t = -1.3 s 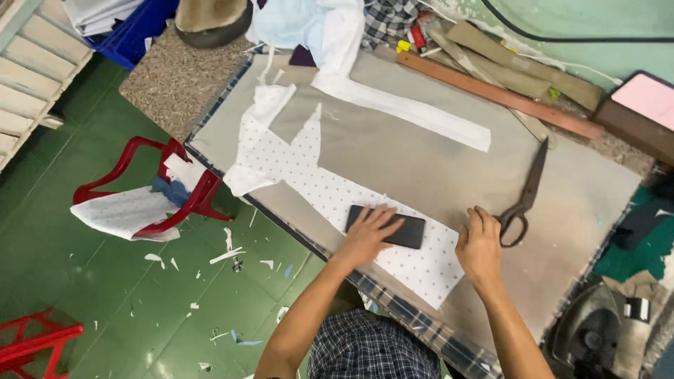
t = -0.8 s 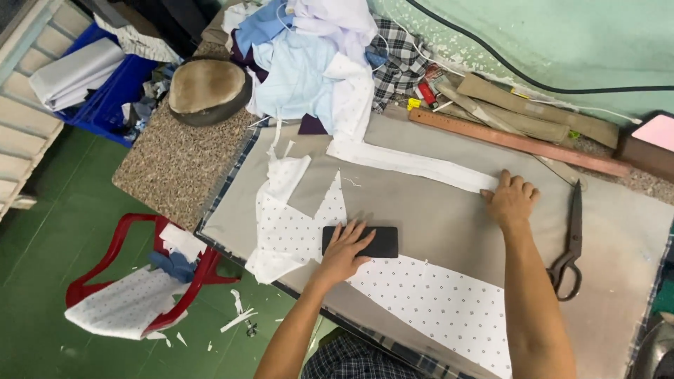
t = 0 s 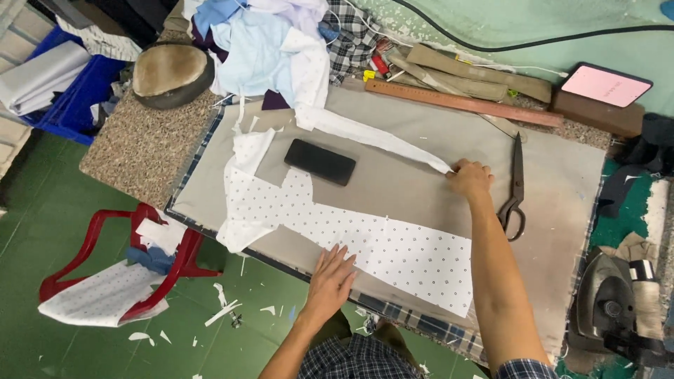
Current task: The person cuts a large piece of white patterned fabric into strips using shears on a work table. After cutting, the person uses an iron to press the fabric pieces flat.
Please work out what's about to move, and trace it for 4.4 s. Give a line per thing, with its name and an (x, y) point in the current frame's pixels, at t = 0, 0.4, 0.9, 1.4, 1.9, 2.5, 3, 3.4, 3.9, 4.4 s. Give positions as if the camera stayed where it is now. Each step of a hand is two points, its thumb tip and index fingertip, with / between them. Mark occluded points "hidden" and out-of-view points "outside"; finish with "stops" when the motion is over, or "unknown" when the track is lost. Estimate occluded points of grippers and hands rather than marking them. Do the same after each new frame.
long white fabric strip: (377, 138) (361, 167) (400, 254) (378, 259) stops
large dark metal shears: (516, 192) (516, 192) (516, 192) (516, 192) (516, 192) (516, 192) (516, 192) (516, 192) (527, 198) (592, 270)
left hand: (354, 272)/(356, 255) (367, 250)/(381, 241) (326, 204)/(334, 198) (303, 216)/(303, 216) (326, 262)/(319, 241) (342, 260)/(334, 231) (340, 258)/(332, 230) (337, 258)/(331, 234) (412, 293)/(396, 268) (523, 351)/(516, 344)
right hand: (447, 172)/(453, 167) (425, 229)/(416, 224) (473, 313)/(471, 302) (453, 296)/(472, 285) (464, 316)/(482, 310) (435, 313)/(450, 290) (434, 313)/(448, 290) (499, 240)/(509, 224) (520, 232)/(538, 209) (612, 306)/(581, 294)

